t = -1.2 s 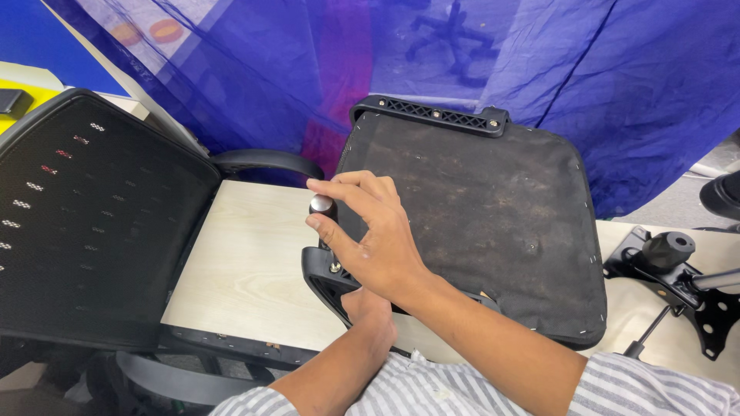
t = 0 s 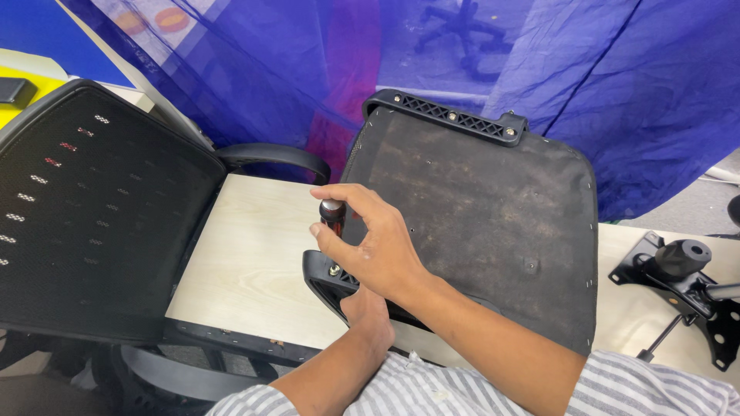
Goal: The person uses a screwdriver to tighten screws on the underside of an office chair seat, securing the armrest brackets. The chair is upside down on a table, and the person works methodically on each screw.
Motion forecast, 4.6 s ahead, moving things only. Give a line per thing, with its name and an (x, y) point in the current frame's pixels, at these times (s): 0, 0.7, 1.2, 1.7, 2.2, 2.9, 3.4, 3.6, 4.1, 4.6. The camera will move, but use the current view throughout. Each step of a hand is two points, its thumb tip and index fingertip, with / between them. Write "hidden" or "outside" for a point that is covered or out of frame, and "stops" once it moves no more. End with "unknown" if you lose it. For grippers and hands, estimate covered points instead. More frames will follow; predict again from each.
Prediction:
red and black screwdriver: (333, 228) (350, 227) (337, 195) (418, 241) (457, 285) (501, 333) (493, 332) (494, 331) (499, 340) (499, 352)
black plastic armrest with lattice bracket: (347, 280) (389, 287) (400, 280) (400, 283) (393, 283) (381, 287) (381, 282) (380, 282) (385, 282) (390, 278)
black office chair seat: (474, 225) (463, 225) (467, 208) (466, 209) (461, 217) (452, 228) (448, 234) (450, 233) (458, 230) (458, 230)
small metal screw: (334, 270) (322, 261) (322, 261) (336, 249) (349, 238) hidden hidden hidden hidden hidden
left hand: (369, 257)/(374, 280) (375, 261)/(375, 290) (372, 243)/(372, 265) (374, 246)/(365, 270) (367, 247)/(361, 274) (352, 256)/(355, 273) (340, 253)/(347, 272) (338, 253)/(348, 268) (336, 256)/(354, 252) (340, 240)/(356, 248)
right hand: (320, 236)/(319, 197) (352, 187)/(351, 170) (317, 217)/(323, 206) (332, 249)/(330, 241) (357, 230)/(362, 233) (451, 277)/(464, 293) (447, 271)/(451, 290) (445, 268)/(443, 288) (457, 266)/(454, 286) (465, 272)/(466, 291)

